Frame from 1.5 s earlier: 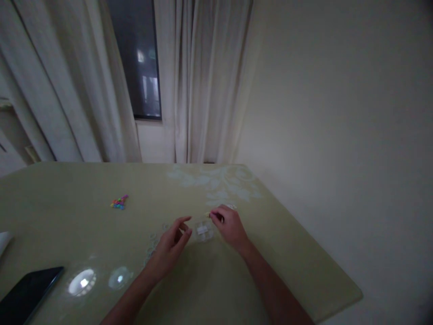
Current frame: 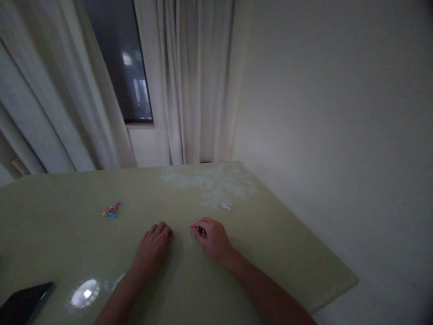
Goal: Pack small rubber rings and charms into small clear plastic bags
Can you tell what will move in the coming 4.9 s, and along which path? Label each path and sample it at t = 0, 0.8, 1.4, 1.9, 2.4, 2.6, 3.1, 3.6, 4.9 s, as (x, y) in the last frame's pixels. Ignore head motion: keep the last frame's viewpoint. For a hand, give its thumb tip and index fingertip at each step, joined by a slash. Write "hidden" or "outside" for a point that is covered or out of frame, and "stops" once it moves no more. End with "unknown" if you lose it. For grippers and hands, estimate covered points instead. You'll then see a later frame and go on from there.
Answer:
small pink clip: (194, 227) (184, 237) (189, 236) (189, 235) (189, 234) (190, 233) (186, 239) (185, 239) (189, 235)
small pink rubber ring: hidden hidden (156, 243) (171, 230) (181, 236) (182, 234) (182, 238) (183, 238) (186, 237)
left hand: (168, 234)/(170, 237) (180, 235)/(180, 240) (153, 243)/(155, 244) (169, 230)/(170, 233) (177, 235)/(181, 234) (177, 235)/(182, 231) (181, 238)/(186, 232) (182, 239)/(190, 231) (186, 239)/(189, 231)
right hand: (194, 230)/(191, 231) (183, 240)/(184, 242) (189, 239)/(191, 240) (189, 238)/(190, 240) (190, 237)/(190, 238) (191, 234)/(191, 236) (187, 242)/(187, 241) (186, 243)/(185, 242) (191, 242)/(189, 240)

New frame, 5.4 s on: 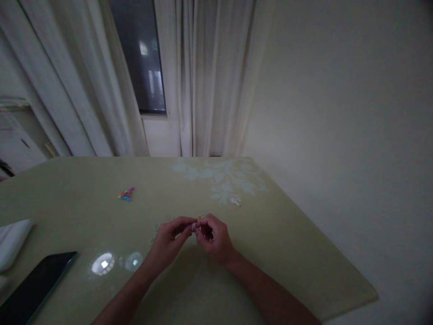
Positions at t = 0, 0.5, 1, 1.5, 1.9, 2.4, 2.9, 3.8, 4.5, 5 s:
left hand: (193, 227)/(198, 223) (192, 227)/(197, 223) (194, 227)/(198, 223) (194, 226)/(195, 224) (193, 225)/(195, 223) (194, 225)/(197, 220) (196, 223)/(198, 220) (160, 233)/(164, 233) (193, 227)/(195, 225) (192, 228)/(199, 220)

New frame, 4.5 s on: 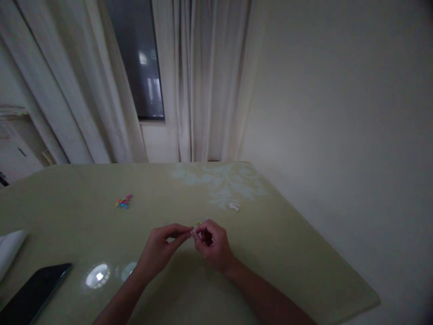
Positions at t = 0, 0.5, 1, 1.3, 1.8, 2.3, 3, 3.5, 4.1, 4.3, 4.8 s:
small pink clip: (194, 232) (195, 232) (195, 233) (193, 232) (193, 231) (195, 231) (197, 230) (212, 220) (206, 222) stops
left hand: (192, 233)/(194, 231) (190, 234)/(198, 226) (191, 235)/(199, 230) (167, 227)/(171, 226) (172, 231)/(174, 234) (194, 233)/(193, 233) (193, 232)/(196, 228) (163, 224)/(167, 222) (171, 223)/(175, 223) (174, 226)/(177, 231) (164, 213)/(162, 212)
right hand: (194, 234)/(196, 236) (192, 234)/(194, 237) (192, 233)/(194, 236) (191, 234)/(194, 237) (192, 232)/(196, 236) (194, 232)/(196, 234) (196, 230)/(196, 231) (213, 220)/(212, 222) (208, 220)/(209, 226) (199, 226)/(200, 228) (179, 248)/(181, 245)

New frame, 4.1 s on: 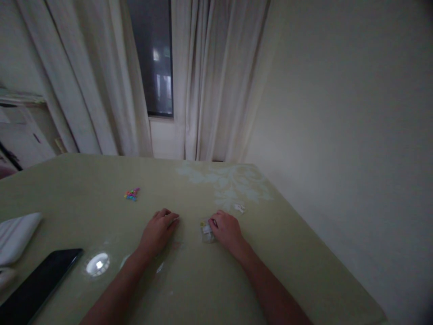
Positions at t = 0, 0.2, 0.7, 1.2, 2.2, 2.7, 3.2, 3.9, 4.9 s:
small purple clip: hidden hidden (172, 209) (179, 221) (193, 230) (198, 229) (198, 230) (199, 228) (199, 227)
left hand: (176, 220)/(180, 220) (179, 223)/(181, 228) (172, 209)/(168, 208) (179, 220)/(173, 221) (194, 232)/(193, 230) (199, 229)/(196, 229) (194, 230)/(194, 228) (169, 232)/(171, 237) (196, 227)/(197, 227)
right hand: (211, 219)/(213, 226) (203, 225)/(204, 227) (182, 245)/(184, 242) (183, 247)/(184, 245) (192, 235)/(195, 231) (196, 232)/(195, 231) (197, 232)/(195, 231) stops

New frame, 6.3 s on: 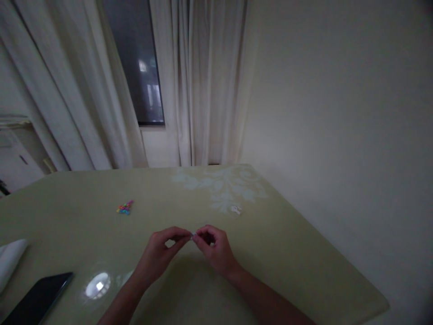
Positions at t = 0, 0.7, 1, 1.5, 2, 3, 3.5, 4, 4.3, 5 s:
small blue rubber ring: hidden hidden hidden hidden hidden hidden hidden hidden (154, 254) (185, 238)
left hand: (189, 239)/(191, 238) (153, 241)/(154, 241) (155, 247)/(156, 250) (180, 233)/(179, 234) (191, 237)/(193, 236) (148, 257)/(152, 257) (147, 242)/(150, 244) (152, 249)/(152, 257) (148, 254)/(152, 254) (182, 239)/(183, 239)

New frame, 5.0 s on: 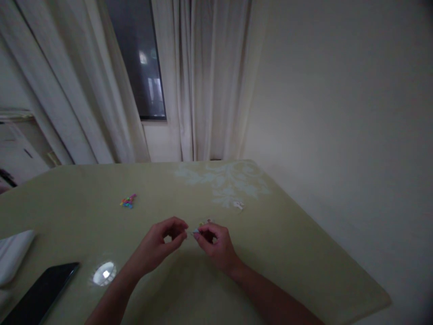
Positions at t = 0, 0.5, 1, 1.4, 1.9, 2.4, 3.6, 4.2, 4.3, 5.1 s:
small purple clip: (196, 233) (197, 230) (198, 229) (216, 214) hidden hidden hidden hidden hidden hidden
small pale plastic clip: hidden hidden hidden hidden (209, 230) (208, 231) (208, 230) (199, 231) stops
small blue rubber ring: (188, 232) (195, 229) (197, 228) (215, 213) hidden hidden hidden hidden hidden hidden
left hand: (185, 233)/(186, 233) (191, 231)/(193, 230) (194, 233)/(197, 229) (163, 219)/(165, 220) (153, 227)/(154, 229) (154, 234)/(155, 238) (154, 233)/(156, 238) (194, 231)/(198, 230) (196, 232)/(199, 230) (166, 228)/(166, 234)
right hand: (195, 235)/(196, 237) (196, 232)/(197, 234) (197, 232)/(196, 234) (215, 215)/(215, 217) (212, 230)/(213, 232) (210, 230)/(212, 235) (210, 230)/(211, 234) (194, 236)/(195, 230) (196, 234)/(197, 232) (198, 233)/(201, 236)

